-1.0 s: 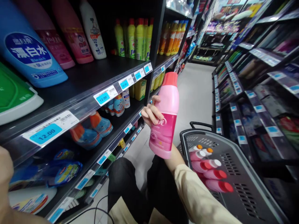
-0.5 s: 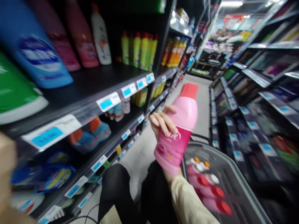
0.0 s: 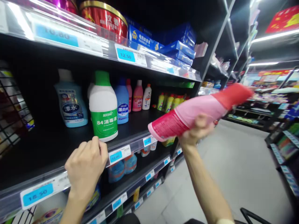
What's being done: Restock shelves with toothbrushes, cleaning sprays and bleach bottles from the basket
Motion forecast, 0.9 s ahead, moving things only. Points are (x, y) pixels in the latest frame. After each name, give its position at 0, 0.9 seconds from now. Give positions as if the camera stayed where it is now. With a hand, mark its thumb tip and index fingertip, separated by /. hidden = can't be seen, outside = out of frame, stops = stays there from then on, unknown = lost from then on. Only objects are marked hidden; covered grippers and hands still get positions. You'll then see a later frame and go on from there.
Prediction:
pink bleach bottle with red cap: (196, 114) (151, 105)
right hand: (198, 112)/(190, 106) (151, 96)/(155, 97)

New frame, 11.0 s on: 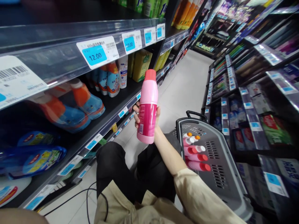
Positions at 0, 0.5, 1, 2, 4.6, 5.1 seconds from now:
pink bleach bottle with red cap: (148, 108) (144, 102) (204, 80) outside hidden hidden
right hand: (158, 104)/(138, 106) (137, 105)/(146, 100) (161, 86)/(167, 82) unknown

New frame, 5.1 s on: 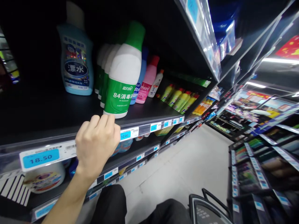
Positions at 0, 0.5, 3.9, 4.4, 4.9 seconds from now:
pink bleach bottle with red cap: hidden (225, 197) (193, 146) (198, 149) (190, 144)
left hand: (109, 124)/(111, 132) (149, 168)/(151, 162) unknown

